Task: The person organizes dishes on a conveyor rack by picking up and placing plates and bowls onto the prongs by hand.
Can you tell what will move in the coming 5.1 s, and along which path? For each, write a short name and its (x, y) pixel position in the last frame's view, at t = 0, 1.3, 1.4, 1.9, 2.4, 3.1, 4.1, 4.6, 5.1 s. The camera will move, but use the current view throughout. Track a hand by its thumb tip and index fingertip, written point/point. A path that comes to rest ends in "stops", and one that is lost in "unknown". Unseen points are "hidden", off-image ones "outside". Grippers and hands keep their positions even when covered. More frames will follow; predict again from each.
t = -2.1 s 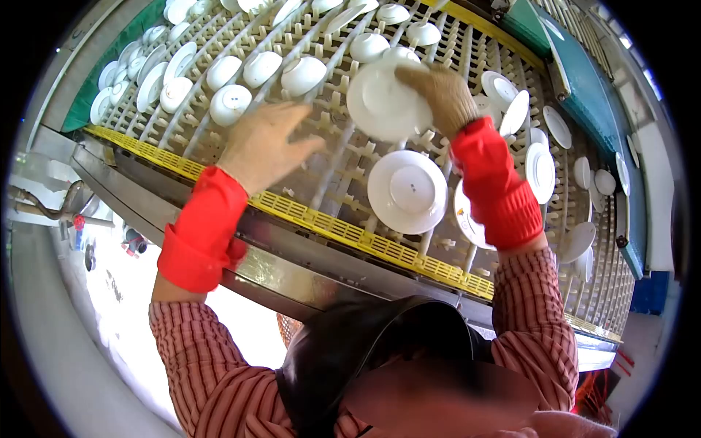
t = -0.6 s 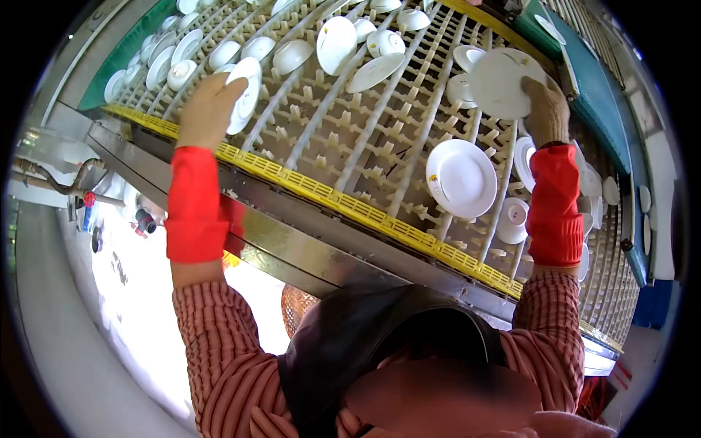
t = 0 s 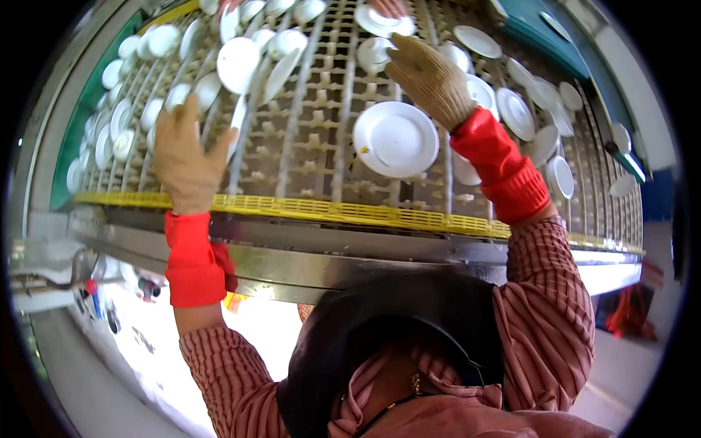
white plate: (237, 126) (276, 128) stops
white rimmed plate: (395, 139) (472, 123) (486, 123) (491, 118) (482, 98) (363, 118) (356, 132) stops
white plate: hidden hidden hidden (570, 128) (559, 121) (445, 75) (416, 116) (413, 111) (416, 128)
white plate: hidden (547, 150) (547, 150) (547, 150) (547, 150) hidden (529, 152) (466, 94) (462, 89)
white plate: hidden (525, 121) (525, 121) (525, 121) (525, 121) (525, 121) (525, 121) (525, 121) (511, 114)
left hand: (230, 129)/(193, 97) (340, 127)/(298, 101) (412, 157)/(361, 112) (497, 156)/(487, 131) (479, 113)/(474, 111) (383, 140)/(357, 148) (423, 152)/(424, 113) (434, 108)/(411, 104) (516, 166)/(522, 131)
right hand: (384, 74)/(393, 45) (449, 71)/(449, 56) (506, 97)/(521, 75) (557, 147)/(567, 144) (553, 136)/(553, 133) (471, 73)/(469, 57) (541, 159)/(539, 140) (512, 87)/(502, 77) (515, 140)/(514, 101)

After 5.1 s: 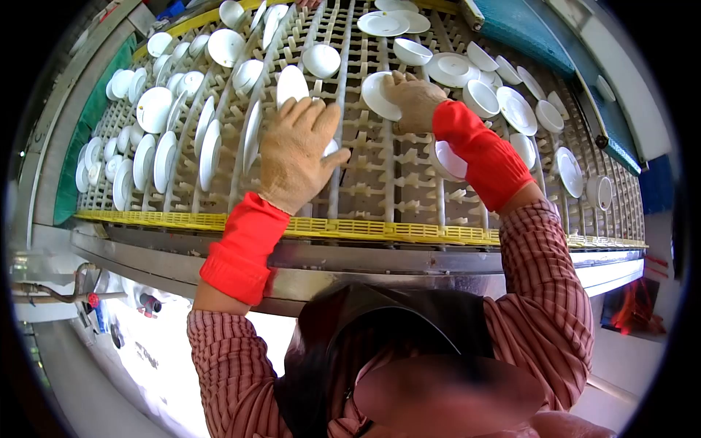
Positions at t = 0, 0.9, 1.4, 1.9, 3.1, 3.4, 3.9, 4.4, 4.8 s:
white plate: (291, 88) (292, 106) stops
white plate: (382, 95) (364, 95) stops
white bowl: (449, 159) (449, 159) (416, 169) hidden (373, 187) stops
small white bowl: (452, 67) (452, 67) (411, 89) (412, 108) stops
white saucer: (447, 70) (447, 70) (447, 70) (441, 71) (466, 105) stops
stained white plate: (516, 111) (516, 111) (516, 111) (516, 111) (516, 111) (516, 111) (511, 113) (521, 121) (396, 160)
white bowl: hidden hidden hidden (548, 121) (548, 121) (548, 121) (545, 124) (532, 148) (500, 141)
left hand: (344, 150)/(333, 107) (444, 194)/(446, 152) (432, 145)/(423, 142) (405, 164)/(399, 130) (438, 81)/(428, 57) (492, 152)/(497, 127) (498, 120)/(502, 111) (515, 115)/(507, 113) (399, 135)/(383, 144)
right hand: (399, 125)/(393, 81) (453, 94)/(469, 82) (451, 77)/(454, 70) (449, 78)/(448, 66) (492, 79)/(496, 76) (504, 79)/(506, 72) (529, 127)/(534, 133) (535, 140)/(527, 145) (512, 154)/(516, 132)

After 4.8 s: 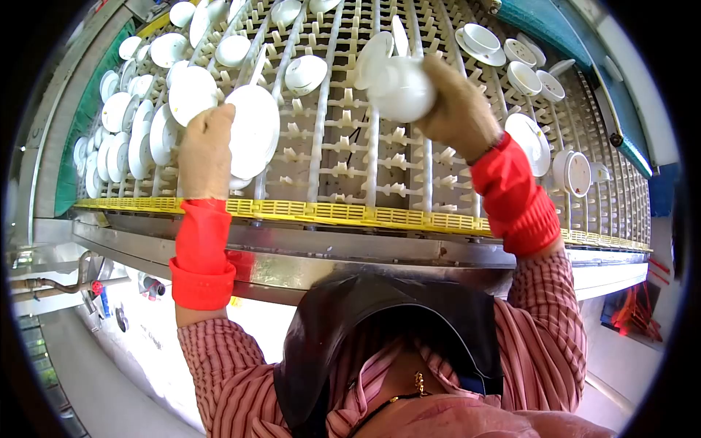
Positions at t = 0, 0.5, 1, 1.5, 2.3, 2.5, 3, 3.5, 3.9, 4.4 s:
stained white plate: (250, 131) (275, 127) stops
white bowl: (401, 90) (447, 117) (447, 117) (447, 117) (447, 117) (447, 117) (447, 117) (447, 117) (447, 117) (456, 116)
white bowl: (446, 115) (446, 115) (356, 81) (355, 129) (363, 129) stops
white rimmed plate: (528, 142) (528, 136) (529, 139) (526, 116) (440, 125) (441, 123) (377, 104) stops
white straight-sided bowl: (572, 173) (572, 173) (572, 173) (572, 173) (566, 171) (565, 171) (532, 180) (532, 182) (515, 164) (460, 178)
small white bowl: hidden hidden (524, 81) (524, 81) (524, 81) (524, 81) (524, 81) (445, 59) (447, 72) (447, 72)
small white bowl: hidden hidden hidden hidden hidden hidden hidden hidden (512, 77) (486, 101)
left hand: (229, 108)/(234, 119) (370, 153)/(357, 117) (365, 93)/(353, 71) (357, 181)/(351, 133) (396, 148)/(381, 102) (432, 171)/(433, 120) (367, 95)/(344, 93) (508, 186)/(518, 148) (512, 187)/(511, 180) (478, 137)/(462, 126)
right hand: (414, 104)/(416, 74) (514, 162)/(528, 145) (525, 172)/(524, 132) (534, 142)/(534, 134) (558, 136)/(573, 118) (561, 169)/(565, 162) (523, 155)/(518, 146) (513, 88)/(517, 67) (510, 94)/(508, 77) (535, 90)/(540, 86)

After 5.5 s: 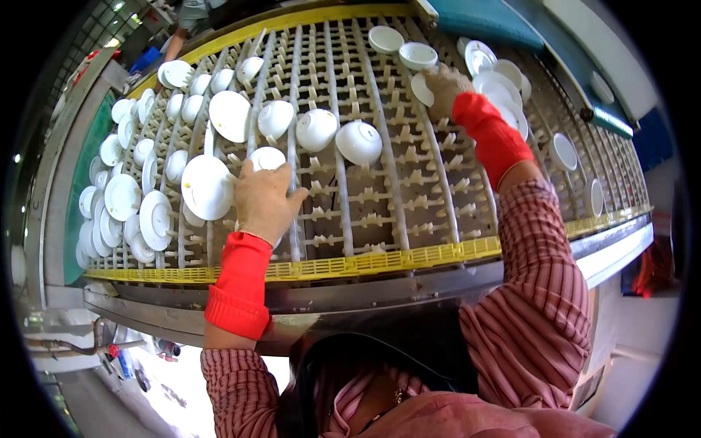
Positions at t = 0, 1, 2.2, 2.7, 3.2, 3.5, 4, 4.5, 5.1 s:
stained white bowl: hidden hidden (447, 154) (340, 213) (322, 224) stops
white saucer: (425, 88) (357, 79) (371, 95) stops
stained white plate: hidden hidden (491, 133) (427, 170) (415, 176) (415, 173) (420, 171) (417, 178) (417, 178)
white plate: hidden hidden (468, 102) (436, 127) (446, 182) stops
white saucer: hidden hidden (498, 91) (498, 91) (466, 87) (463, 88) (451, 75) (417, 96) (417, 96)
small white bowl: hidden hidden hidden hidden hidden hidden (479, 54) (479, 54) (438, 112)
left hand: (302, 192)/(285, 180) (312, 184)/(293, 183) (436, 130)/(452, 115) (375, 224)/(351, 187) (435, 206)/(404, 216) (443, 198)/(406, 214) (454, 190)/(421, 198) (474, 182)/(438, 138) (479, 199)/(487, 167)
right hand: (441, 115)/(434, 81) (366, 40)/(366, 40) (484, 108)/(494, 100) (442, 134)/(446, 141) (463, 112)/(467, 81) (479, 122)/(462, 69) (454, 67)/(459, 59) (487, 95)/(494, 70) (478, 93)/(477, 84)

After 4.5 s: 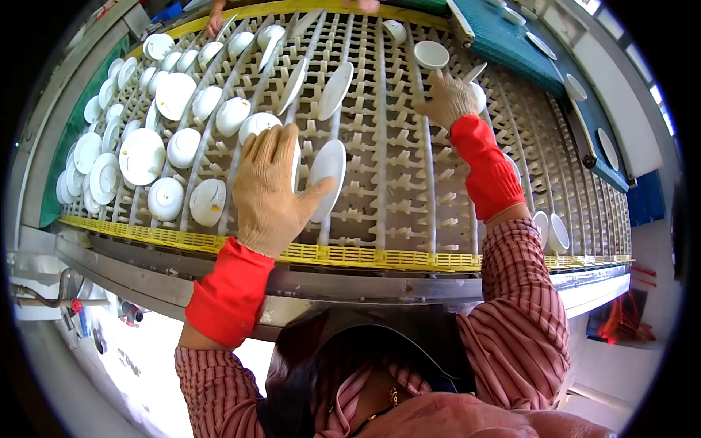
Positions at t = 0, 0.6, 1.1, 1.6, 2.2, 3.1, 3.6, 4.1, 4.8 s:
small white bowl: (430, 55) (359, 109) (365, 110) stops
white bowl: (506, 172) (506, 172) (497, 171) (427, 221) (419, 197) (417, 188) (417, 188) (417, 188) hidden
white straight-sided bowl: (536, 234) (536, 234) (536, 234) (536, 234) (536, 234) (394, 183) hidden hidden (368, 183)
small white bowl: (558, 232) (558, 232) (558, 232) (552, 231) (545, 230) (439, 124) stops
small white bowl: hidden hidden hidden hidden hidden hidden (549, 132) (549, 132) (536, 143)
left hand: (334, 177)/(292, 126) (355, 201)/(364, 163) (421, 234)/(434, 193) (437, 241)/(429, 204) (431, 193)/(422, 161) (407, 153)/(387, 137) (413, 172)/(389, 164) (399, 157)/(381, 152) (455, 187)/(449, 163)
right hand: (422, 95)/(439, 69) (411, 91)/(414, 83) (493, 177)/(500, 164) (515, 181)/(529, 165) (546, 215)/(549, 214) (507, 127)/(517, 115) (508, 139)/(510, 133) (494, 116)/(489, 115) (535, 146)/(533, 133)

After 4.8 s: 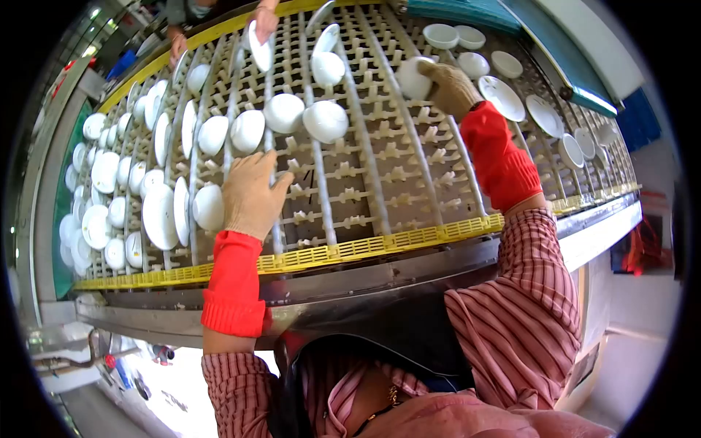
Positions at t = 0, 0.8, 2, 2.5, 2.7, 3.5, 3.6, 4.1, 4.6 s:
small white bowl: (416, 78) (389, 124) stops
white saucer: (501, 97) (488, 78) (417, 68) stops
white plate: (544, 115) (544, 115) (544, 115) (544, 115) (541, 113) (484, 116) (485, 126) stops
left hand: (288, 177)/(274, 156) (320, 180)/(307, 156) (352, 174)/(337, 151) (349, 167)/(328, 147) (362, 169)/(346, 145) (369, 161)/(350, 145) (371, 162)/(351, 145) (402, 163)/(386, 141) (399, 159)/(380, 142)
right hand: (423, 82)/(416, 67) (489, 88)/(493, 86) (541, 130)/(545, 124) (528, 112)/(530, 104) (541, 129)/(543, 117) (519, 74)/(509, 77) (530, 75)/(527, 77) (563, 126)/(567, 119) (577, 120)/(587, 115)

